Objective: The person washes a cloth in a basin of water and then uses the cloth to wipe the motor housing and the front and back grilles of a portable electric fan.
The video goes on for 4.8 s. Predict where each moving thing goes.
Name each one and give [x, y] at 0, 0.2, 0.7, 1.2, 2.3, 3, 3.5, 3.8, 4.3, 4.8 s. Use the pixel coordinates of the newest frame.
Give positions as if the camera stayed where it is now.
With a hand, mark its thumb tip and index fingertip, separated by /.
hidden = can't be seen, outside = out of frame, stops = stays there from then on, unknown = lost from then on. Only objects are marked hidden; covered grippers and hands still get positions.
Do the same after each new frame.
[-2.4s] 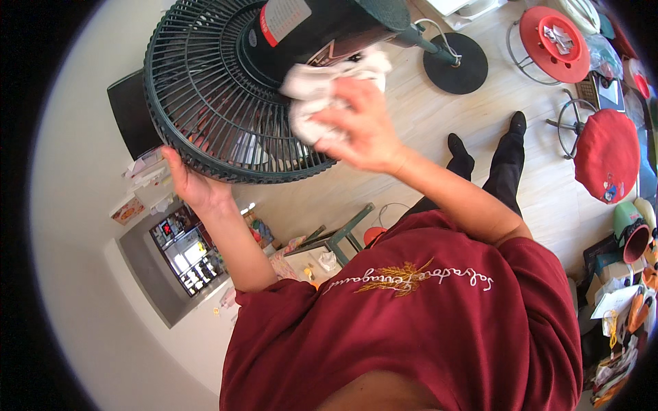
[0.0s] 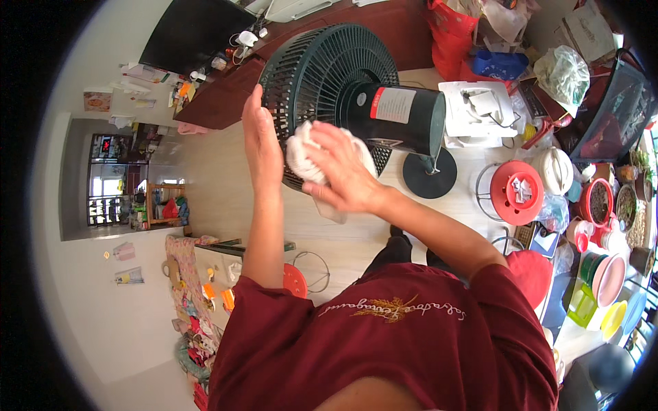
white cleaning cloth: [314, 159] [310, 153] [370, 49] [284, 94] [418, 88] [256, 103] [255, 113] [256, 135] [358, 186] [277, 191]
left hand: [258, 111]/[257, 91] [280, 108]/[263, 83] [313, 128]/[264, 94] [312, 134]/[264, 110] [308, 123]/[247, 92] [198, 133]/[232, 96] [241, 55]/[277, 45] [328, 45]/[331, 32] [327, 38]/[343, 24] [334, 61]/[331, 27]
right hand: [308, 191]/[299, 153] [303, 142]/[311, 105] [365, 24]/[374, 11] [244, 101]/[222, 86] [395, 62]/[391, 71] [274, 93]/[256, 90] [281, 98]/[251, 109] [280, 136]/[257, 136] [347, 230]/[341, 218] [280, 177]/[259, 154]

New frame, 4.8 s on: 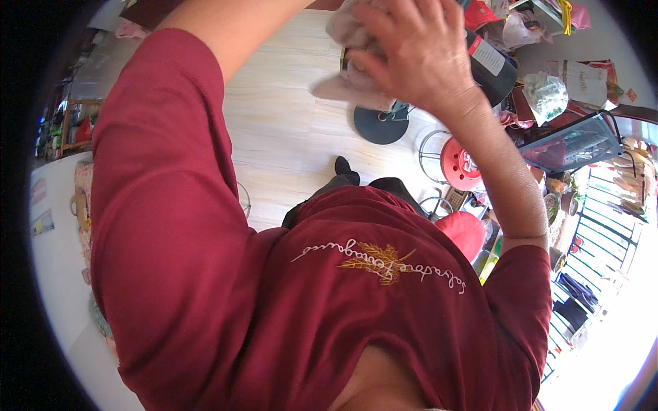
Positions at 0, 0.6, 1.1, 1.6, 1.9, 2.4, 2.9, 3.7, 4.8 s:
white cleaning cloth: [355, 62] [377, 156] [385, 128] [367, 123] [429, 131] [369, 83] outside outside [403, 136]
left hand: outside outside outside outside outside outside [395, 2]/outside outside [406, 1]/outside
right hand: [370, 48]/[365, 7] [382, 148]/[382, 136] [378, 139]/[403, 133] [356, 126]/[375, 125] [401, 135]/[449, 142] [360, 115]/[370, 91] outside outside [398, 145]/[422, 129]

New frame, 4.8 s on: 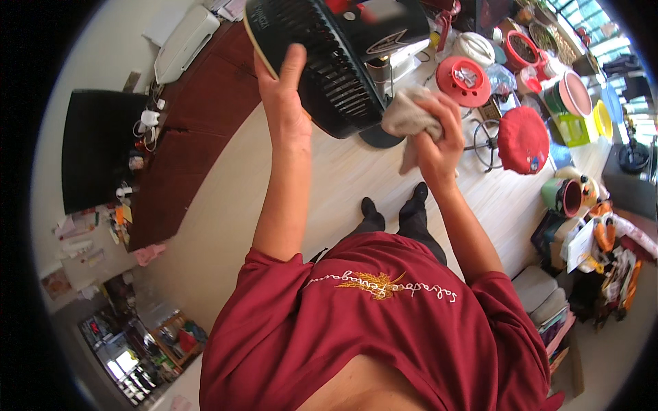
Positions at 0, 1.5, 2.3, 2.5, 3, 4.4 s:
white cleaning cloth: [410, 121] [381, 80] [343, 96] [347, 116] [348, 90] [415, 118]
left hand: [296, 47]/[276, 29] [311, 68]/[257, 39] [285, 77]/[299, 62] [290, 77]/[298, 56] [289, 80]/[297, 57] [330, 139]/[377, 77]
right hand: [415, 130]/[415, 102] [369, 123]/[380, 94] [345, 118]/[345, 101] [365, 123]/[365, 113] [349, 114]/[362, 95] [407, 118]/[447, 92]

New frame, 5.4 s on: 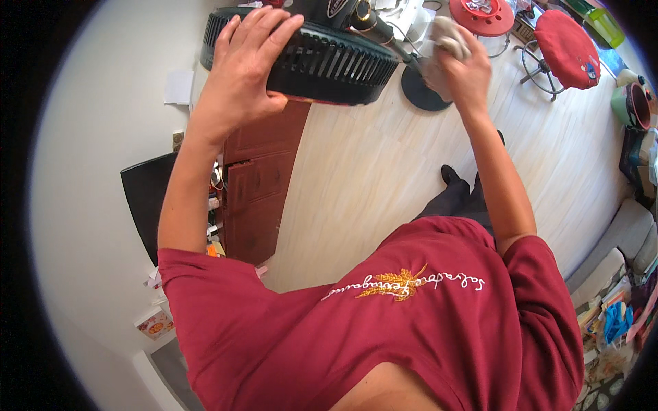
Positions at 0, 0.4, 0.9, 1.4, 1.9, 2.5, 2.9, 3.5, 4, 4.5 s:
white cleaning cloth: [442, 51] [334, 59] [421, 68] [378, 99] [396, 79] [401, 79] [382, 76] [398, 75] [398, 65] [395, 82]
left hand: [272, 79]/[306, 16] [270, 83]/[299, 18] [301, 113]/[359, 56] [293, 104]/[346, 61] [301, 97]/[351, 45] [303, 100]/[352, 43] [312, 98]/[344, 45] [301, 99]/[348, 46] [290, 97]/[332, 43] [288, 93]/[330, 38]
right hand: [431, 50]/[443, 25] [354, 56]/[349, 27] [439, 53]/[439, 46] [362, 118]/[374, 98] [386, 82]/[392, 73] [400, 80]/[397, 74] [347, 111]/[361, 61] [394, 64]/[382, 60] [405, 51]/[392, 53] [391, 78]/[382, 70]

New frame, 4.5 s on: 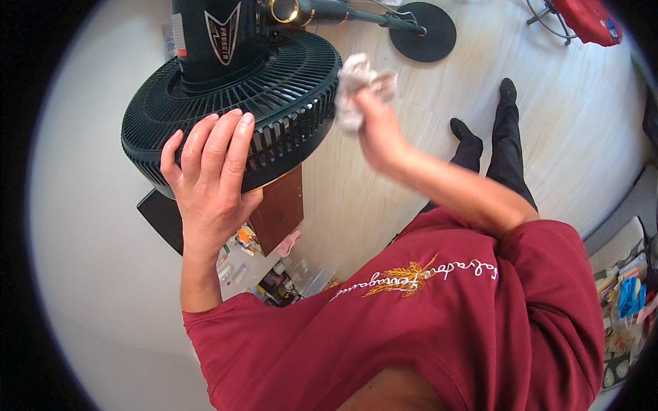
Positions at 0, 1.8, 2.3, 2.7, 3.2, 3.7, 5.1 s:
white cleaning cloth: [360, 90] [377, 98] [358, 72] [365, 76] [357, 153] [403, 82] [439, 28]
left hand: [244, 174]/[253, 117] [256, 170]/[266, 110] [253, 170]/[262, 110] [258, 166]/[272, 110] [268, 175]/[235, 134] [241, 168]/[215, 139] [411, 31]/[402, 18]
right hand: [353, 89]/[343, 77] [354, 126]/[368, 83] [353, 97]/[342, 72] [355, 97]/[348, 72] [353, 175]/[336, 137] [392, 94]/[398, 80] outside/[439, 0]

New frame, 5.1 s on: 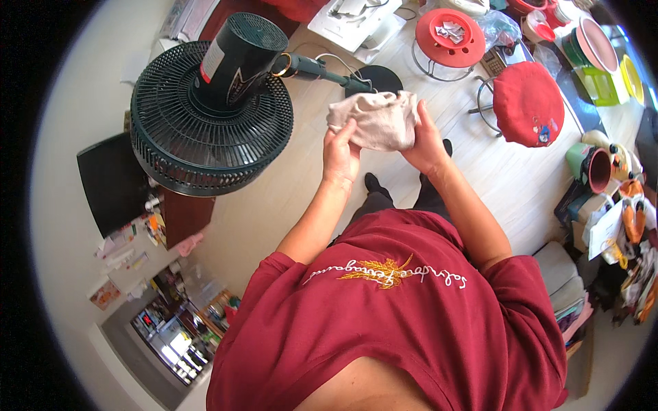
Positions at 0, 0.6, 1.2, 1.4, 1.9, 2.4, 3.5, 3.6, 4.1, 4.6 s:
white cleaning cloth: [375, 120] [390, 136] [311, 2] [253, 34] [288, 39] [301, 39] [256, 31] [286, 40] [264, 19] [271, 26]
left hand: [352, 118]/[353, 103] [368, 112]/[383, 119] [224, 64]/[212, 51] [225, 41]/[226, 36] [223, 30]/[227, 30] [223, 32]/[228, 30] [219, 35]/[227, 34] [221, 32]/[230, 30] [278, 72]/[224, 25] [278, 65]/[228, 21]
right hand: [420, 98]/[389, 96] [400, 99]/[369, 114] outside [241, 47]/[241, 19] [273, 21]/[282, 27] [280, 14]/[287, 21] [242, 36]/[246, 23] [274, 40]/[276, 29] [271, 25]/[263, 1] [273, 41]/[260, 17]

